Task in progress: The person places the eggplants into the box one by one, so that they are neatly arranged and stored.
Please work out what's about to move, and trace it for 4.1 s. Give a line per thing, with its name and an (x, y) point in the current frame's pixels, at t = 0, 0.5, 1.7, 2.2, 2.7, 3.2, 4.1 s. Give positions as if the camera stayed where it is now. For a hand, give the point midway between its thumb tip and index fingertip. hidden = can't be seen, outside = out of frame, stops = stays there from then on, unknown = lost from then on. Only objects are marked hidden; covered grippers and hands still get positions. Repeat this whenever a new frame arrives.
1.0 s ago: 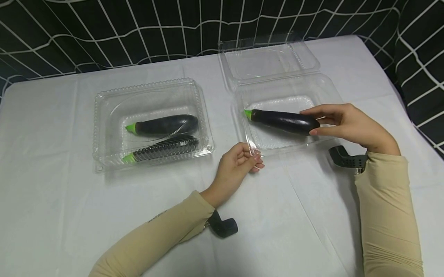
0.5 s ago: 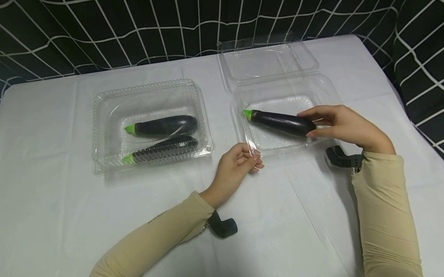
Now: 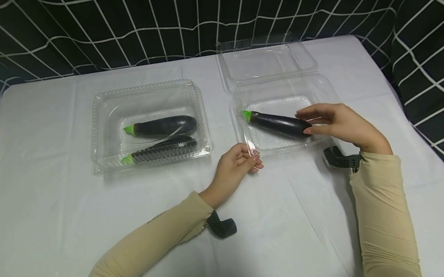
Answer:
right hand: (303, 124) (317, 112) (328, 68) (325, 65) (321, 67) (314, 74) (313, 75)

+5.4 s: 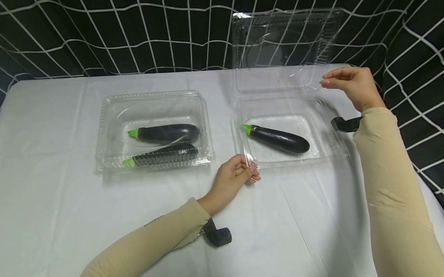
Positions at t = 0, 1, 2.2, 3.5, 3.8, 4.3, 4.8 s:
right hand: (322, 87) (330, 95) (339, 120) (342, 138) (340, 142) stops

